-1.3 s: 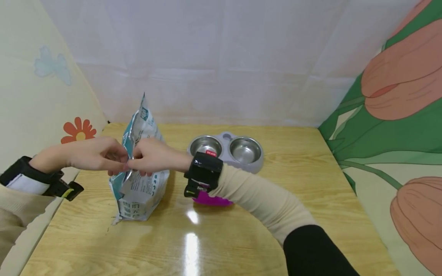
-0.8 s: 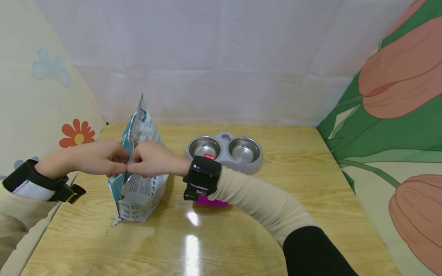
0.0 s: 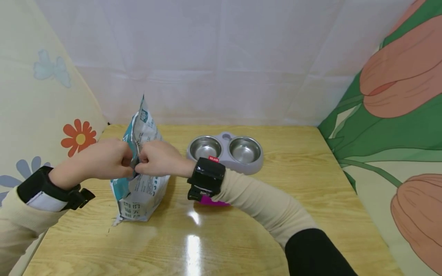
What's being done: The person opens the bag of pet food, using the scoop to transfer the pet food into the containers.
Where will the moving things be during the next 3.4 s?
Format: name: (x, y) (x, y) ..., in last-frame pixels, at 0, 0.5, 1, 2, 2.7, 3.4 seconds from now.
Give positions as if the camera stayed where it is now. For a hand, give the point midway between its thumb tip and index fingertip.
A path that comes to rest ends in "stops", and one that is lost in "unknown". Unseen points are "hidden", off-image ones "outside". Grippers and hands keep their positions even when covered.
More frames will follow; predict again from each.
left hand: (134, 170) (143, 170) (147, 164) (130, 162) (136, 159) (137, 149)
right hand: (154, 167) (157, 164) (157, 160) (160, 158) (160, 158) (149, 145)

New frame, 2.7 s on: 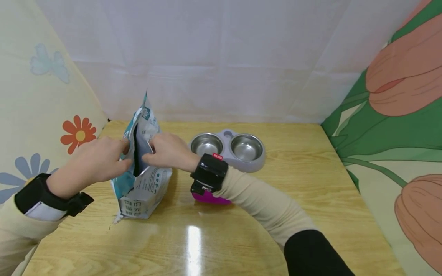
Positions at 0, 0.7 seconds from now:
left hand: (136, 158) (136, 148)
right hand: (160, 157) (149, 144)

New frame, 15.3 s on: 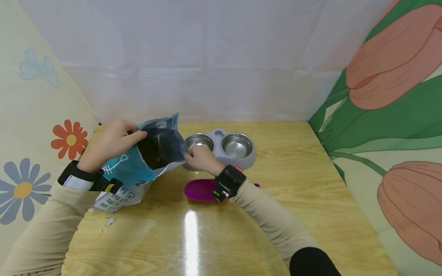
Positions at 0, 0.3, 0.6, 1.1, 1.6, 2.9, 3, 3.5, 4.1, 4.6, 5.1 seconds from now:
purple plastic scoop: (211, 190) (211, 190) (211, 190) (211, 190) (214, 191) (216, 153) (211, 152) (176, 148) (167, 154) (162, 156) (161, 156)

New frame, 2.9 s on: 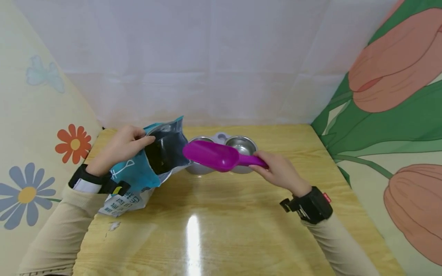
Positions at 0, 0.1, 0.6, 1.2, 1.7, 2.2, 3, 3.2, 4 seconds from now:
purple plastic scoop: (221, 156) (215, 155) (181, 151) (171, 157) (166, 159) (165, 159) (159, 160) (157, 161) (161, 156)
right hand: (261, 166) (255, 163) (220, 154) (196, 156) (181, 151) (179, 152) (173, 155) (170, 158) (169, 156)

